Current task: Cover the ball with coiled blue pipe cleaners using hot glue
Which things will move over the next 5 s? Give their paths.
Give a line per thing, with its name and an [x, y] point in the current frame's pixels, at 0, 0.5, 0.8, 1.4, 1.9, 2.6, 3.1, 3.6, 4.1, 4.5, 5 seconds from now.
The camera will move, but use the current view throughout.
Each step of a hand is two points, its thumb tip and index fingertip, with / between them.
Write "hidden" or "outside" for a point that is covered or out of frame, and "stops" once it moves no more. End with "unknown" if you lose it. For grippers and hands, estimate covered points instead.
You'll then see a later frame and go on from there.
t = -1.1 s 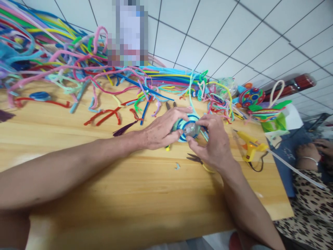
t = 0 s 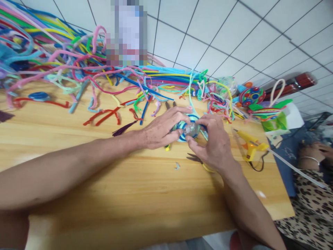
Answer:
left hand: [181, 132]/[191, 126] [181, 131]/[192, 125] [181, 132]/[192, 125] [182, 129]/[191, 125] [182, 129]/[191, 126] [182, 126]/[191, 125] [182, 127]/[190, 125] [186, 125]/[194, 116] [189, 122]/[196, 117] stops

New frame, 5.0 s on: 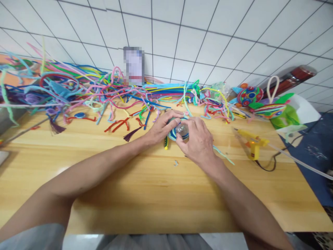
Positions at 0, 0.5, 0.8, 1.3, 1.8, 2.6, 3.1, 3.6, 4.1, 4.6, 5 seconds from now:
left hand: [179, 120]/[185, 118] [175, 125]/[183, 117] [174, 128]/[181, 116] [175, 131]/[183, 116] [176, 134]/[184, 116] stops
right hand: [180, 133]/[180, 124] [179, 133]/[180, 124] [179, 133]/[180, 125] [180, 132]/[180, 124] [182, 134]/[181, 124] [182, 134]/[180, 124] [185, 135]/[181, 124] [185, 138]/[179, 127] [184, 140]/[178, 130] [186, 137]/[177, 132] [185, 138]/[177, 129]

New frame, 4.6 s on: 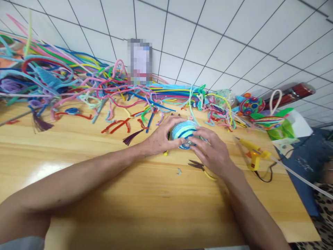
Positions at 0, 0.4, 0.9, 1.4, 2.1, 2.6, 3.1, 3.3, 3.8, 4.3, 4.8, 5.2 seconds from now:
left hand: [186, 142]/[189, 122] [183, 142]/[188, 122] [182, 140]/[188, 122] [185, 137]/[188, 122] stops
right hand: [193, 145]/[185, 140] [191, 145]/[186, 137] [192, 144]/[189, 133] [192, 144]/[188, 132] [194, 144]/[191, 132] [194, 142]/[191, 132] [191, 143]/[191, 131] [189, 143]/[191, 130] [191, 143]/[190, 130] [191, 144]/[190, 131] [190, 143]/[190, 131] [192, 144]/[187, 132]

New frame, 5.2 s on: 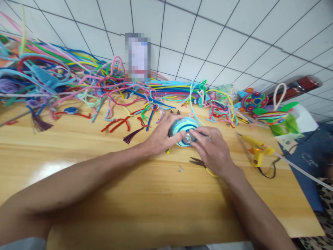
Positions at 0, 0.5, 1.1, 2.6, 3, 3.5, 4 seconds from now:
left hand: [185, 134]/[187, 120] [187, 134]/[187, 120] [185, 138]/[186, 120] [184, 142]/[191, 133] [184, 138]/[190, 129] [185, 136]/[189, 128] [186, 141]/[191, 129]

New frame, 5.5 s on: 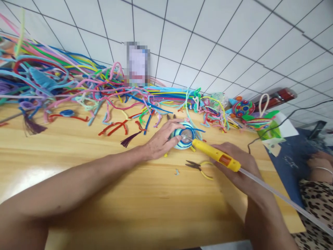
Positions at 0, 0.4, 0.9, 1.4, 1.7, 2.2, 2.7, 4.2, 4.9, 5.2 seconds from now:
yellow hot glue gun: [216, 155] [211, 140] [207, 139] [206, 140] [205, 141] [205, 141] [206, 141] [203, 140] stops
right hand: [214, 158]/[209, 148] [213, 146]/[208, 144] [209, 146]/[204, 143] [207, 147]/[205, 146] [207, 147]/[205, 146] [207, 148]/[206, 146] [207, 147]/[208, 149] stops

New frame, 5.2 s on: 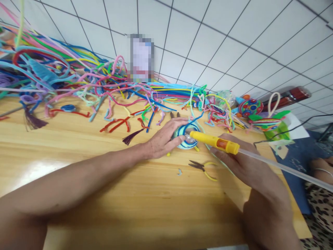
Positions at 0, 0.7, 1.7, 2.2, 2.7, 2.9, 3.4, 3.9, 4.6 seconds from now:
yellow hot glue gun: [215, 142] [215, 141] [215, 140] [219, 141] [276, 151] [269, 158] [263, 163] stops
left hand: [185, 139]/[192, 124] [184, 139]/[191, 125] [184, 139]/[192, 124] [184, 139]/[192, 124] [184, 139]/[190, 125] [184, 139]/[190, 127] [184, 139]/[192, 127] [184, 140]/[193, 127] [184, 139]/[191, 131]
right hand: [213, 147]/[216, 151] [214, 147]/[216, 151] [214, 146]/[215, 149] [216, 146]/[218, 150] [252, 153]/[248, 152] [256, 159]/[254, 161] unknown

